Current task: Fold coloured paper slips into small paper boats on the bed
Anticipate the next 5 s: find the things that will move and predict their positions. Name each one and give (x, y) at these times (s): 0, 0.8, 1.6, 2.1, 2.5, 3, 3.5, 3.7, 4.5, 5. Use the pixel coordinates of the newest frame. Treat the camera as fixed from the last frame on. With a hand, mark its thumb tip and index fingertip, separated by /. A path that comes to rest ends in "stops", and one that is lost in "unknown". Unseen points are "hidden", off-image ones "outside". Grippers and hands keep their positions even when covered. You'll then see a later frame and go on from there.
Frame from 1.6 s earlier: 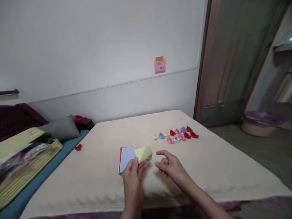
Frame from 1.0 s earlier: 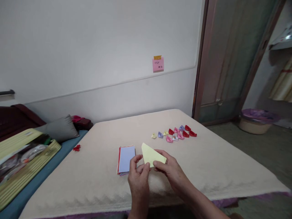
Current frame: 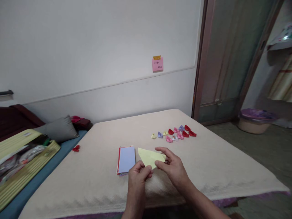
pale yellow folded paper: (151, 158) (148, 162) (150, 165) (151, 163) (152, 163) (152, 162) (152, 162) (151, 162) (156, 170) (154, 174)
left hand: (151, 165)/(151, 166) (152, 164)/(150, 169) (150, 162)/(152, 169) (144, 160)/(144, 160) (144, 166)/(145, 166) (147, 166)/(144, 159) (145, 164)/(145, 165) (143, 163)/(144, 165) (152, 168)/(152, 171) (151, 169)/(151, 170)
right hand: (157, 162)/(155, 150) (157, 161)/(159, 152) (156, 165)/(154, 164) (160, 165)/(156, 164) (162, 166)/(157, 165) (159, 162)/(156, 159) (160, 160)/(159, 164) (162, 159)/(161, 162) (162, 162)/(161, 164) (158, 167)/(156, 172)

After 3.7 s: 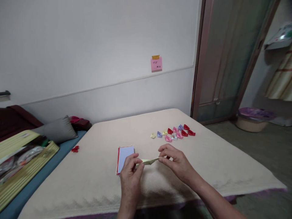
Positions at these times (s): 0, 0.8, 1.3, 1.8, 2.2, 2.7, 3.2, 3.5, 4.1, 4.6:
pale yellow folded paper: (150, 161) (155, 169) (154, 174) (155, 167) (150, 163) (147, 164) (146, 165) stops
left hand: (142, 163)/(143, 165) (151, 168)/(151, 171) (151, 169)/(150, 170) (141, 159)/(140, 156) (144, 163)/(142, 163) (143, 162)/(141, 160) (142, 162)/(141, 161) (141, 161)/(141, 161) (141, 162)/(135, 158) (142, 160)/(140, 161)
right hand: (161, 158)/(160, 162) (161, 162)/(161, 164) (157, 167)/(156, 172) (158, 160)/(160, 164) (156, 160)/(157, 166) (154, 166)/(153, 173) (152, 166)/(152, 172) (152, 166)/(153, 174) (153, 164)/(153, 170) (151, 167)/(151, 174)

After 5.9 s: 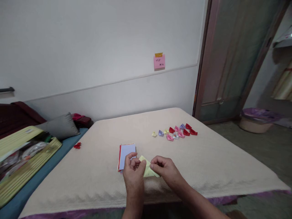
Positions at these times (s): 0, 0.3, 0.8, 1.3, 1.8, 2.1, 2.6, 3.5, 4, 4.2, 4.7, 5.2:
pale yellow folded paper: (148, 168) (149, 171) (153, 172) (155, 174) (153, 171) (155, 170) (156, 173) (155, 173) (155, 172) (154, 172) (154, 174) (154, 176)
left hand: (145, 159)/(136, 154) (144, 158)/(143, 161) (146, 160)/(146, 157) (145, 161)/(148, 162) (148, 162)/(147, 167) (143, 156)/(147, 166) (147, 159)/(148, 164) (147, 160)/(149, 166) (146, 161)/(148, 166) (146, 161)/(144, 161) (147, 163)/(143, 158) (147, 167)/(144, 162)
right hand: (151, 164)/(153, 168) (150, 166)/(153, 169) (155, 168)/(156, 169) (156, 170)/(156, 170) (154, 166)/(156, 168) (155, 164)/(156, 167) (155, 165)/(156, 170) (154, 165)/(153, 171) (153, 164)/(154, 171) (153, 165)/(153, 171) (152, 167)/(156, 173) (153, 170)/(154, 172)

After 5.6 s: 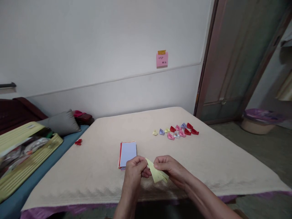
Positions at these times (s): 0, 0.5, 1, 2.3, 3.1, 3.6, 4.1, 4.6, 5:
pale yellow folded paper: (156, 172) (155, 172) (154, 167) (163, 169) (162, 170) (162, 170) (160, 167) stops
left hand: (148, 160)/(148, 164) (149, 158)/(148, 167) (147, 157)/(146, 165) (159, 166)/(160, 170) (160, 167)/(160, 171) (159, 168)/(160, 172) (157, 165)/(157, 169) (156, 160)/(157, 165) (156, 160)/(158, 166)
right hand: (155, 166)/(157, 169) (153, 164)/(156, 168) (157, 163)/(158, 165) (165, 159)/(160, 154) (166, 163)/(161, 159) (166, 166)/(159, 163) (159, 158)/(160, 158) (162, 149)/(161, 160) (159, 155)/(158, 158)

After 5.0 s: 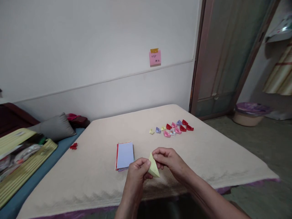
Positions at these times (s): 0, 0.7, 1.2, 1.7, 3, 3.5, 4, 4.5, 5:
pale yellow folded paper: (153, 165) (154, 168) (154, 168) (157, 168) (152, 160) (150, 159) stops
left hand: (151, 160)/(153, 165) (152, 161)/(156, 169) (152, 161)/(154, 167) (153, 161)/(155, 169) (144, 161)/(143, 156) (142, 159)/(143, 157) (141, 158)/(140, 154) (142, 161)/(142, 155) (148, 166)/(152, 159)
right hand: (153, 155)/(153, 158) (154, 158)/(157, 162) (156, 160)/(159, 162) (159, 161)/(161, 163) (162, 156)/(159, 154) (162, 156)/(160, 159) (160, 157)/(152, 156) (159, 158)/(151, 160) (157, 163)/(150, 165)

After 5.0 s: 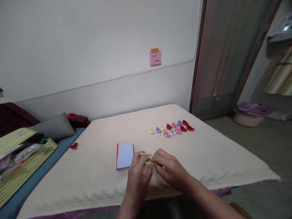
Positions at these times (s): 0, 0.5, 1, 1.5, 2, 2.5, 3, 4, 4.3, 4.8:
left hand: (148, 166)/(152, 160) (146, 164)/(149, 167) (151, 164)/(148, 156) (147, 163)/(150, 164) (151, 163)/(145, 156) (143, 158)/(140, 153) (151, 165)/(153, 160) (148, 159)/(147, 161) (150, 161)/(145, 152) (150, 160)/(149, 158)
right hand: (158, 163)/(150, 165) (160, 161)/(157, 161) (156, 158)/(157, 157) (160, 161)/(157, 162) (157, 160)/(159, 154) (157, 160)/(158, 155) (158, 158)/(161, 153) (154, 158)/(153, 160) (156, 158)/(155, 160) (154, 160)/(154, 160)

